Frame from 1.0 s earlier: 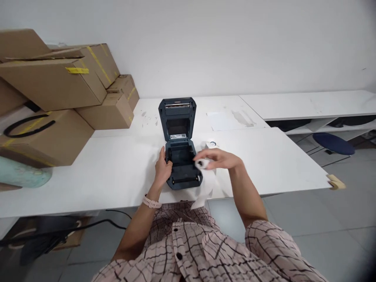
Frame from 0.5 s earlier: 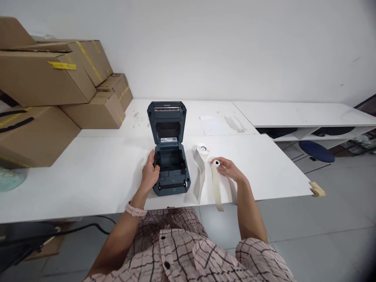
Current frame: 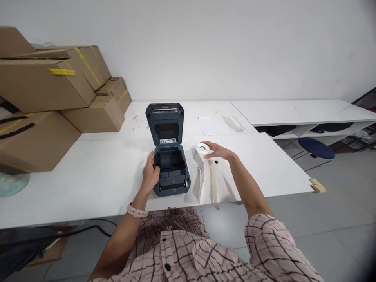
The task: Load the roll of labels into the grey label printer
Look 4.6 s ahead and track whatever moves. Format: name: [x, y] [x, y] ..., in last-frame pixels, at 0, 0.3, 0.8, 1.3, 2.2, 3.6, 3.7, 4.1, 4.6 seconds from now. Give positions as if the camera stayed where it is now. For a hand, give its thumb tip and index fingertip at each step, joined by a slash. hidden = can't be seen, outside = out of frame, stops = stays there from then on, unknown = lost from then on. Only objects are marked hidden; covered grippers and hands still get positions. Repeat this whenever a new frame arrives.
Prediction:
grey label printer: [170, 157] [171, 157] [171, 150] [172, 150] [169, 149] [171, 166] stops
large wide label roll: [202, 150] [202, 145] [167, 154] [169, 160] stops
left hand: [159, 167]/[153, 151] [159, 167]/[153, 151] [159, 168]/[152, 151] [159, 168]/[154, 151] [166, 174]/[153, 163] [161, 180]/[156, 168] [161, 181]/[156, 170] [174, 206]/[169, 213] [155, 192]/[156, 197]
right hand: [205, 158]/[200, 145] [199, 146]/[196, 139] [167, 164]/[162, 151] [167, 171]/[162, 159] [172, 194]/[167, 182] [180, 178]/[190, 161] [180, 178]/[189, 161] [181, 177]/[189, 161] [172, 182]/[166, 169]

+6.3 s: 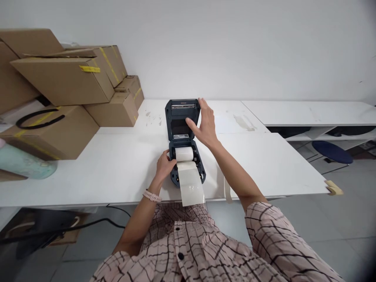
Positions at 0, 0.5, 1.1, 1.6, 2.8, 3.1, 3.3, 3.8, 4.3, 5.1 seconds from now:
grey label printer: [184, 144] [185, 142] [185, 148] [184, 149] [188, 145] [187, 145] [186, 145] [187, 145] [186, 147] [187, 159]
large wide label roll: [184, 154] [183, 154] [209, 135] [210, 144] stops
small narrow label roll: [228, 160] [228, 160] [228, 160] [228, 160] [183, 159] [184, 159] stops
left hand: [175, 160]/[171, 150] [174, 161]/[171, 151] [173, 162]/[175, 152] [173, 161]/[174, 150] [174, 161]/[178, 154] [176, 160]/[176, 150] [179, 158]/[174, 147] [182, 168]/[174, 155] [186, 186]/[171, 169] [180, 166]/[176, 159]
right hand: [187, 120]/[194, 102] [183, 162]/[175, 149] [208, 146]/[202, 128] [213, 150]/[210, 137] [185, 161]/[179, 154] [187, 174]/[181, 170] [185, 182]/[178, 175] [192, 188]/[182, 177] [207, 99]/[195, 96] [198, 166]/[203, 158]

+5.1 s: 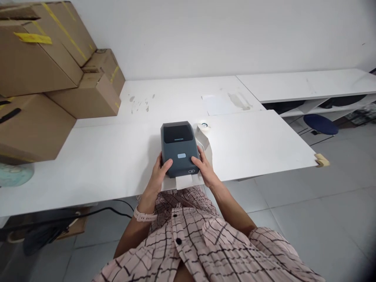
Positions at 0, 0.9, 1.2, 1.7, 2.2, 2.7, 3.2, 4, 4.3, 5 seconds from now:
grey label printer: [179, 149] [180, 149] [180, 150] [179, 150] [179, 136] [178, 132] [178, 136] [176, 137] [178, 136] [179, 130]
large wide label roll: [203, 128] [203, 128] [203, 128] [203, 128] [203, 128] [203, 128] [203, 128] [203, 128] [203, 128] [177, 142]
small narrow label roll: [179, 149] [179, 149] [179, 149] [179, 149] [179, 149] [177, 147] [209, 145] [222, 139] stops
left hand: [172, 157]/[168, 149] [186, 178]/[177, 193] [185, 181]/[177, 194] [167, 168]/[162, 154] [171, 149]/[161, 138] [170, 149]/[162, 135] [167, 149]/[160, 135] stops
right hand: [192, 155]/[197, 145] [192, 157]/[197, 143] [183, 164]/[180, 148] [185, 170]/[186, 153] [197, 104]/[200, 81] [179, 144]/[176, 145] [212, 150]/[199, 139] [217, 135]/[214, 119] [202, 134]/[200, 124] [174, 153]/[170, 140]

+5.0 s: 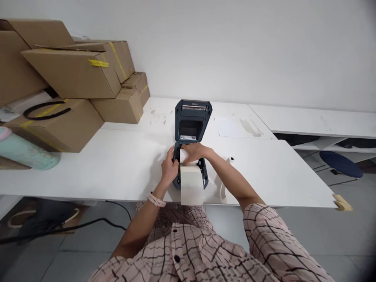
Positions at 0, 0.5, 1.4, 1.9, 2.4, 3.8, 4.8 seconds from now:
grey label printer: [191, 144] [191, 144] [190, 144] [192, 160] stops
left hand: [175, 161]/[173, 146] [176, 160]/[175, 147] [184, 183]/[171, 170] [174, 178]/[162, 164] [183, 173]/[176, 161] [172, 182]/[165, 173] [182, 183]/[170, 164]
right hand: [183, 165]/[181, 153] [184, 191]/[179, 175] [214, 109]/[214, 97] [205, 163]/[201, 151] [201, 172]/[205, 160] [193, 167]/[206, 152] [208, 170]/[207, 156]

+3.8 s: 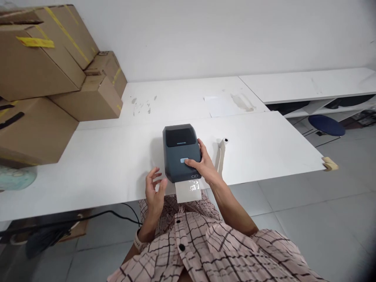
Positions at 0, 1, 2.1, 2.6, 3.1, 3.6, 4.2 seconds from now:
grey label printer: [182, 153] [182, 154] [182, 149] [181, 134] [180, 131] [181, 139] [181, 139]
large wide label roll: [180, 147] [180, 147] [180, 147] [180, 147] [178, 146] [211, 124] [208, 133]
left hand: [166, 178]/[158, 169] [177, 177]/[162, 159] [160, 154]/[157, 137] [170, 154]/[165, 145] stops
right hand: [185, 159]/[198, 139] [202, 159]/[200, 143] [214, 132]/[200, 118] [184, 120]/[189, 106] [178, 155]/[165, 133] [210, 131]/[206, 106] [229, 142]/[224, 125]

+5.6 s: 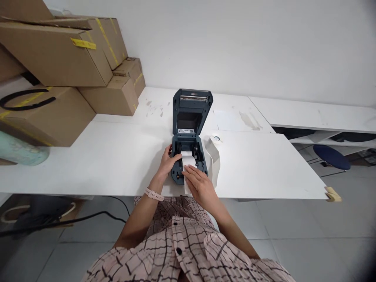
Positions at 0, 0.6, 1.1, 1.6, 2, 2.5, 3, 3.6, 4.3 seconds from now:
grey label printer: [190, 139] [190, 140] [191, 141] [191, 155] [189, 154] [190, 156] [190, 158] [190, 159] [190, 146]
left hand: [181, 154]/[175, 145] [183, 164]/[176, 152] [184, 178]/[171, 160] unknown
right hand: [187, 180]/[178, 172] [192, 195]/[180, 184] [221, 93]/[206, 86] [206, 158]/[210, 145] [203, 167]/[207, 158] [202, 168]/[205, 156] [202, 169]/[208, 156] [186, 178]/[186, 167] [217, 117]/[221, 100]

